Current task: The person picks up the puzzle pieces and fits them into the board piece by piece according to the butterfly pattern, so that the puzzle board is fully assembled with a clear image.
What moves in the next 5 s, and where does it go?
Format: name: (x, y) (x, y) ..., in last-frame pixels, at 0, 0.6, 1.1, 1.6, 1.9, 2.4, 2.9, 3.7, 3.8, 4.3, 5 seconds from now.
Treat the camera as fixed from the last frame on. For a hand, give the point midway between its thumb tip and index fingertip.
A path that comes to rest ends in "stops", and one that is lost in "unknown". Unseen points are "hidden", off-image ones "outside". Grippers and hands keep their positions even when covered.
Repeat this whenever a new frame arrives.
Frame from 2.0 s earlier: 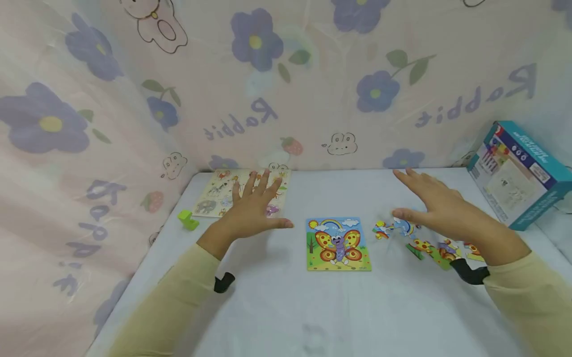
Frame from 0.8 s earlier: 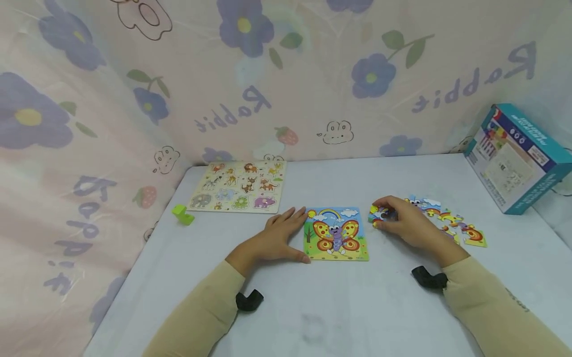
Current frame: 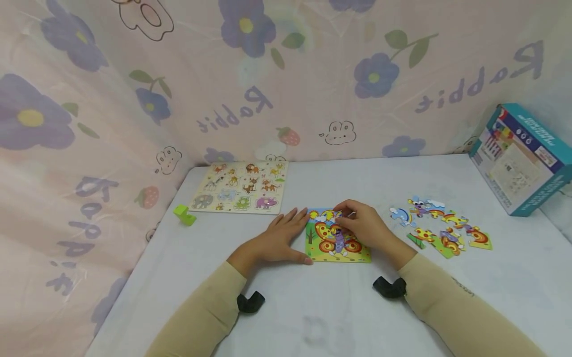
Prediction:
sun puzzle piece: (333, 218) (318, 218) stops
rainbow puzzle piece: (400, 215) (400, 215) (400, 215) (400, 215) (400, 215) (400, 215) (400, 215) (398, 215) (398, 214) (392, 209) (356, 216)
right hand: (339, 216) (334, 234) (317, 235) (324, 219) (350, 205) (407, 185) (432, 183) (405, 217) (405, 215) (401, 208) (367, 215)

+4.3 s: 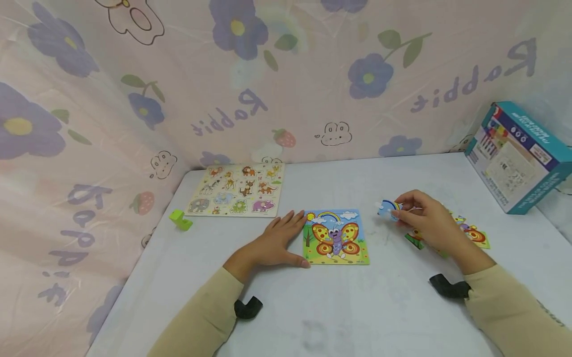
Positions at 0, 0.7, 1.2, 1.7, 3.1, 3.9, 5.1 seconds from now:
rainbow puzzle piece: (389, 209) (353, 218) (330, 218) stops
right hand: (398, 209) (365, 216) (342, 212) (342, 214) (358, 194) (434, 160) (436, 203)

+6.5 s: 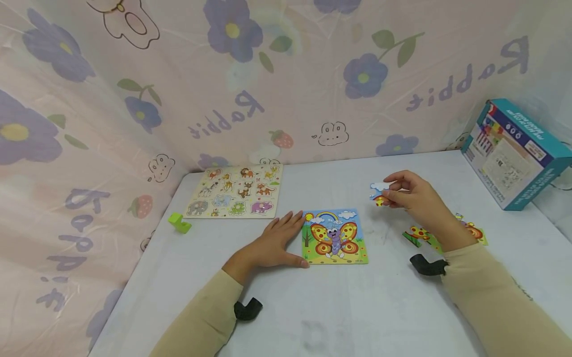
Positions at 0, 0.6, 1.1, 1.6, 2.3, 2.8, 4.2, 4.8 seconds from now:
cloud puzzle piece: (381, 193) (352, 213) stops
right hand: (388, 186) (358, 209) (357, 212) (344, 228) (344, 236) (343, 236) (434, 166) (417, 200)

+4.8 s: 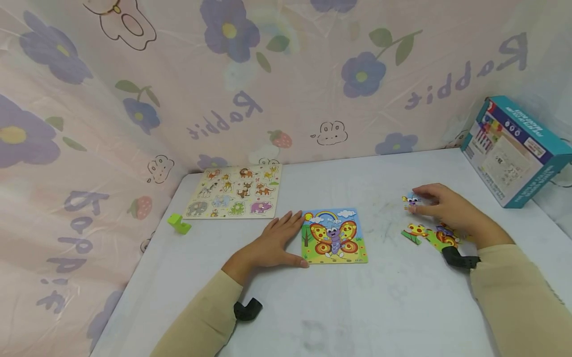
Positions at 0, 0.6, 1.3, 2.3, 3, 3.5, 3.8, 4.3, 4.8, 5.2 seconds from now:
butterfly face puzzle piece: (411, 202) (411, 199) (400, 184) (341, 218) (334, 231) stops
right hand: (416, 198) (417, 200) (406, 181) (348, 216) (341, 227) (336, 239) (333, 244) (333, 246) (333, 248) (331, 238)

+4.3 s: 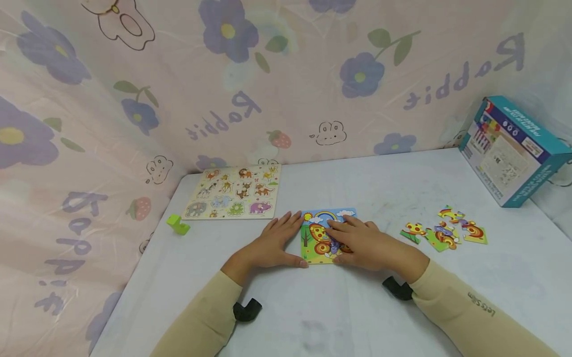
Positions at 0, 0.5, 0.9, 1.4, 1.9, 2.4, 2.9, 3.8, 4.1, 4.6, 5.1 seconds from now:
wing and tree puzzle piece: (413, 232) (413, 232) (413, 232) (413, 232) (413, 232) (413, 232) (414, 232) (355, 237) (331, 235) (313, 233) (311, 234)
right hand: (333, 246) (332, 248) (330, 238) (371, 212) (426, 193) (426, 206) (414, 234) (365, 234) (341, 232) (323, 233) (318, 247)

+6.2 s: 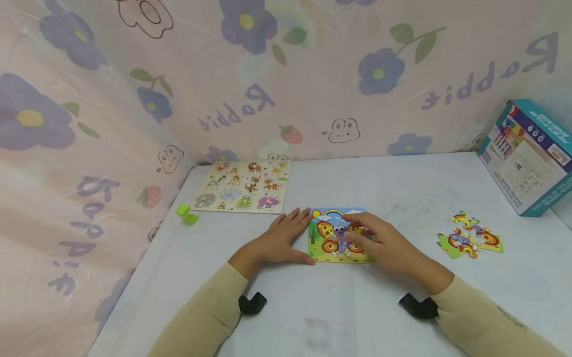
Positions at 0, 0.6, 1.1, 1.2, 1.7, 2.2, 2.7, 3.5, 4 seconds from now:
yellow wing puzzle piece: (465, 220) (465, 220) (465, 220) (465, 220) (464, 219) (462, 216) (434, 218) (374, 235) (357, 229)
right hand: (347, 228) (416, 205) (481, 184) (488, 184) (465, 214) (464, 211) (437, 208) (381, 226) (362, 222)

